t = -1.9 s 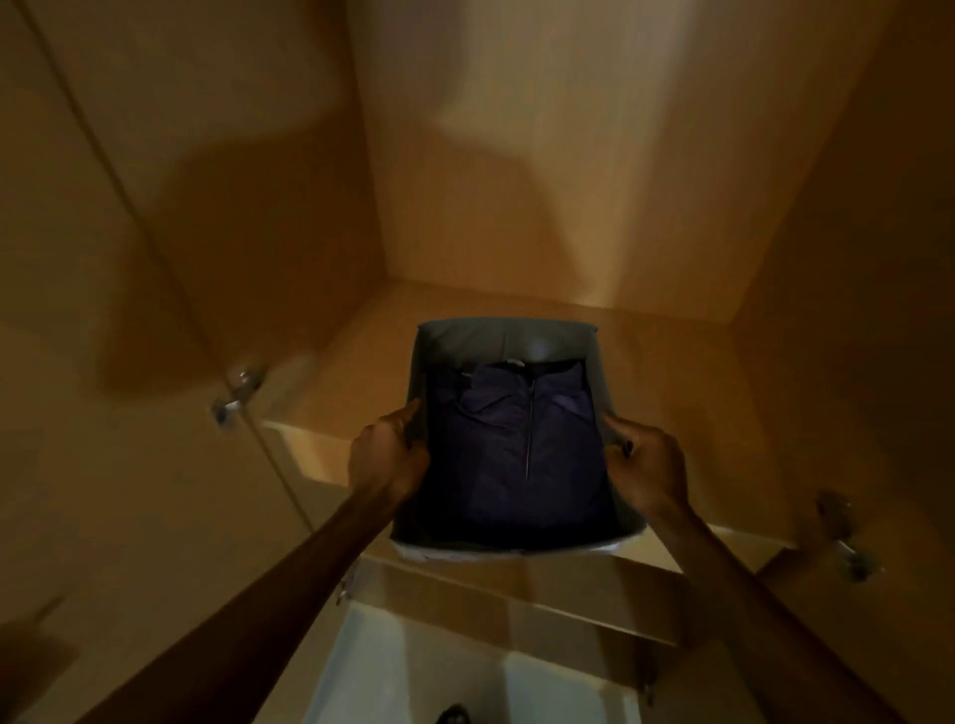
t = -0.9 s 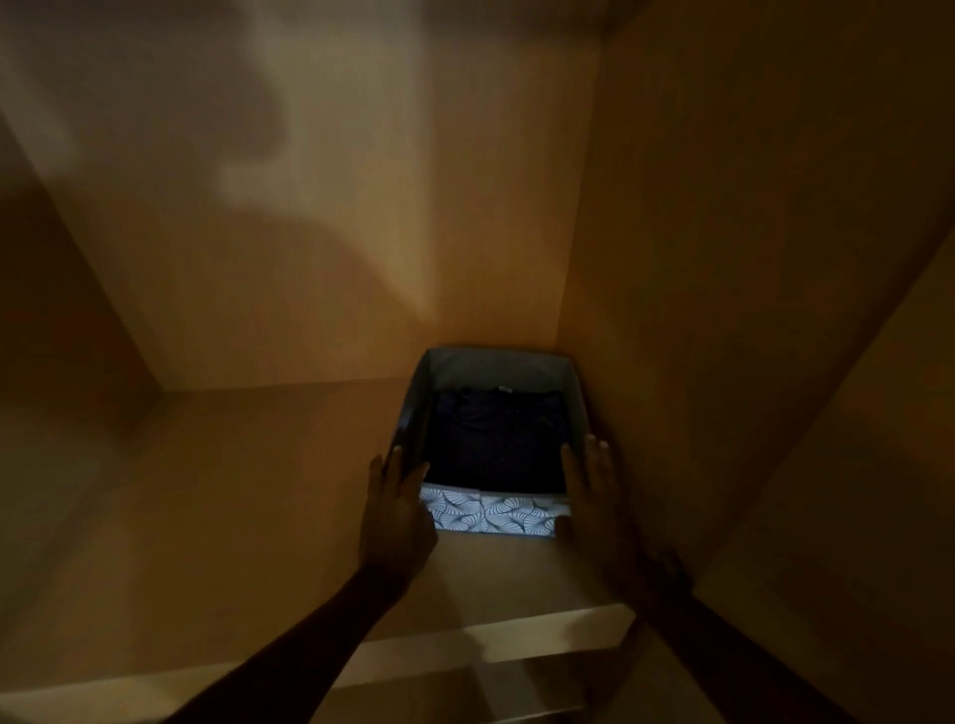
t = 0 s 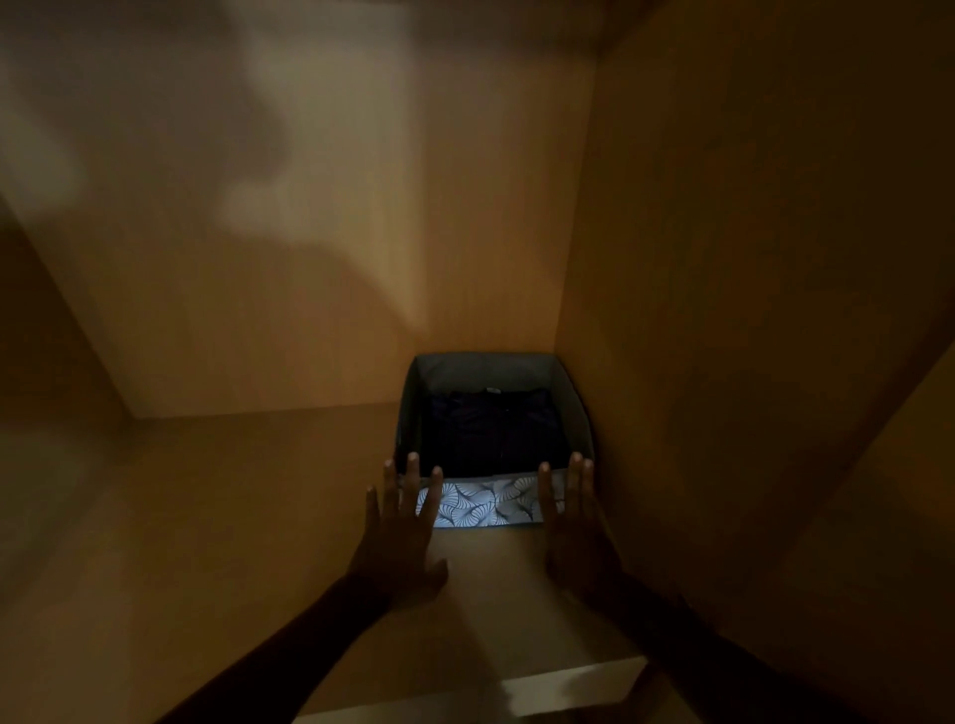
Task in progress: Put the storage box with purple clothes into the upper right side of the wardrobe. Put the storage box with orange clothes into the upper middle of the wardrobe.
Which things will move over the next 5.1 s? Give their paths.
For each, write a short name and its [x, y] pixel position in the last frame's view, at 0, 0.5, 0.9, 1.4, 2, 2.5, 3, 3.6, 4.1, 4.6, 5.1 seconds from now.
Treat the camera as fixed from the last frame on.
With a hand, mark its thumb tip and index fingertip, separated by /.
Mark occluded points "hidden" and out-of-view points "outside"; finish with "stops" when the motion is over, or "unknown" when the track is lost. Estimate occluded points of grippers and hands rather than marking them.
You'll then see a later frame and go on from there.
left hand: [455, 564]/[435, 467] [469, 551]/[449, 458] [418, 580]/[403, 542] outside unknown
right hand: [556, 547]/[550, 472] [553, 543]/[553, 447] [509, 563]/[509, 534] outside unknown

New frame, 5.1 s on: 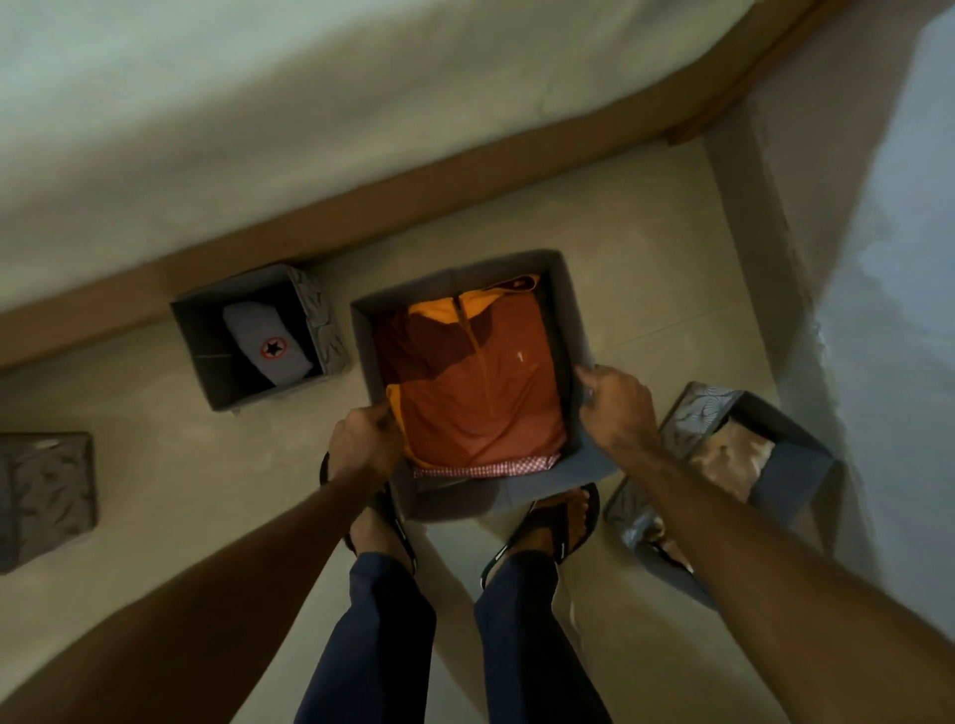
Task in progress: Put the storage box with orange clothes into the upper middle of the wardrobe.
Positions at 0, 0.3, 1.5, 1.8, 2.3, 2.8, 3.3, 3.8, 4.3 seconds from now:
storage box with orange clothes: [477, 384] [459, 537] hidden hidden hidden hidden hidden hidden hidden
left hand: [394, 416]/[402, 418] [296, 611]/[317, 588] unknown
right hand: [599, 401]/[581, 371] [672, 572]/[632, 532] unknown

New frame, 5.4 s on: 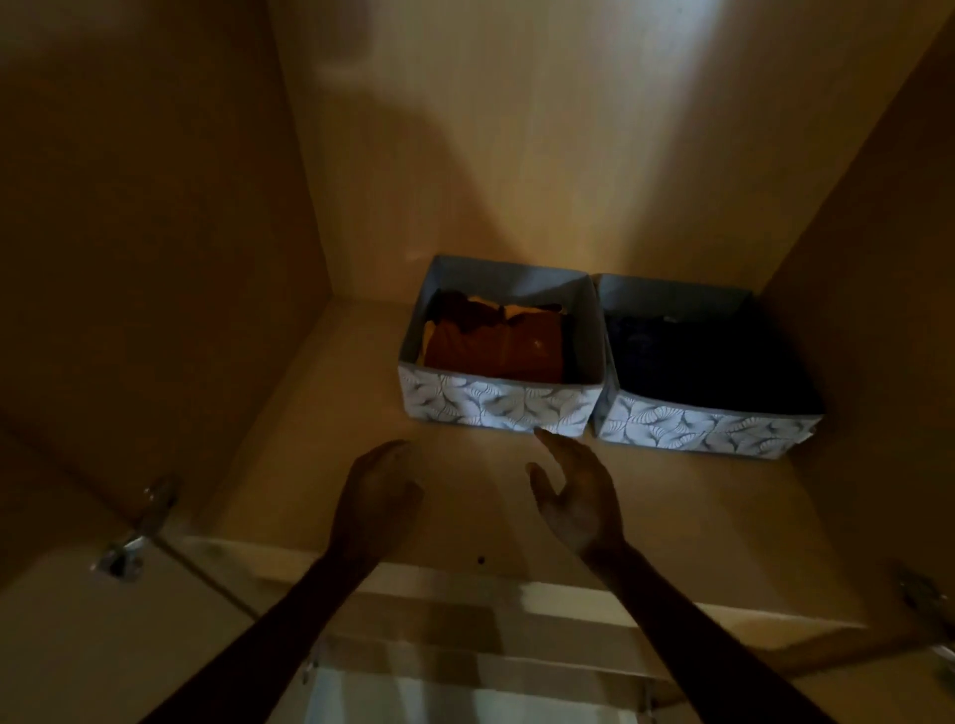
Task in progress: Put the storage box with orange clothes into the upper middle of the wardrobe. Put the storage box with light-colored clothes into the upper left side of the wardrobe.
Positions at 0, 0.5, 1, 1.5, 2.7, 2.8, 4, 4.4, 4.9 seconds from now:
left hand: [417, 481]/[404, 454] outside outside unknown
right hand: [532, 471]/[536, 434] [399, 690]/[379, 647] outside unknown

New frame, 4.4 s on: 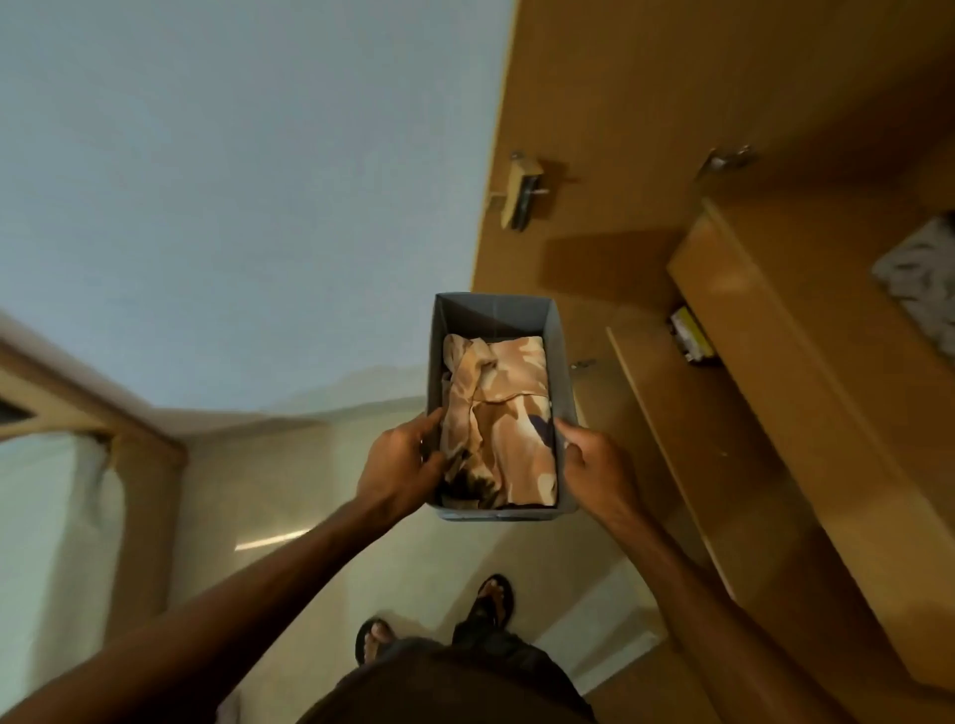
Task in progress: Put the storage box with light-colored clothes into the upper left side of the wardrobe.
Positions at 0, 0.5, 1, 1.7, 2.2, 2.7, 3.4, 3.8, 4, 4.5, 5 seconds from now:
storage box with light-colored clothes: [498, 408] [682, 298] [788, 225] [834, 208] [857, 203] [876, 198] [898, 194] [904, 188] [897, 189] [897, 189] hidden
left hand: [444, 448]/[453, 411] [663, 289]/[664, 277] [776, 181]/[771, 193] [802, 191]/[810, 161] [821, 180]/[836, 147] [818, 209]/[846, 142] [833, 202]/[873, 138] [845, 179]/[855, 145] [791, 194]/[790, 174] [645, 282]/[634, 271] [490, 395]/[469, 384]
right hand: [570, 443]/[556, 419] [760, 331]/[745, 305] [849, 242]/[838, 233] [889, 202]/[881, 207] [853, 226]/[868, 217] [884, 215]/[888, 212] [913, 201]/[919, 196] [916, 192]/[936, 178] [898, 185]/[904, 183] [708, 272]/[702, 267] [534, 334]/[519, 327]

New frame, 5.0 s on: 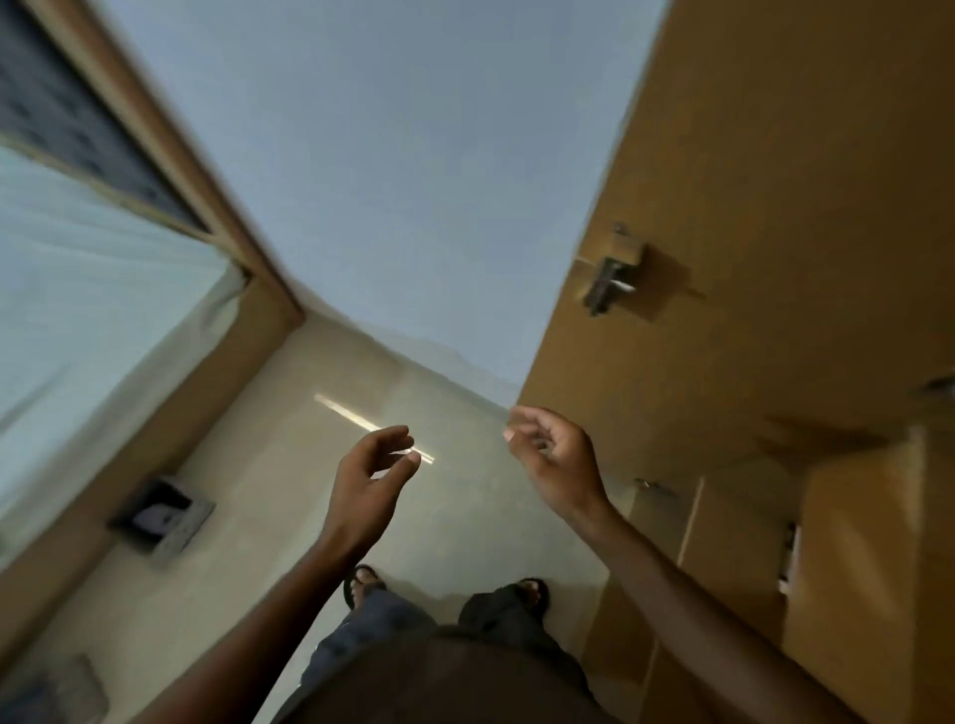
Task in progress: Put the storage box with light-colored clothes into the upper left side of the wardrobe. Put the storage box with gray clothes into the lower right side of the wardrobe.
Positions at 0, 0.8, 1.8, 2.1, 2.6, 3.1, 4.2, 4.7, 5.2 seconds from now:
storage box with gray clothes: [54, 696] [54, 696] [54, 696] [54, 696] outside outside outside [217, 475] [406, 479]
left hand: [414, 457]/[409, 431] outside outside outside outside outside outside [52, 490]/[91, 430] [306, 428]/[363, 397]
right hand: [509, 433]/[508, 414] outside outside outside outside/[8, 706] outside outside [182, 540]/[204, 504] [365, 560]/[402, 535]

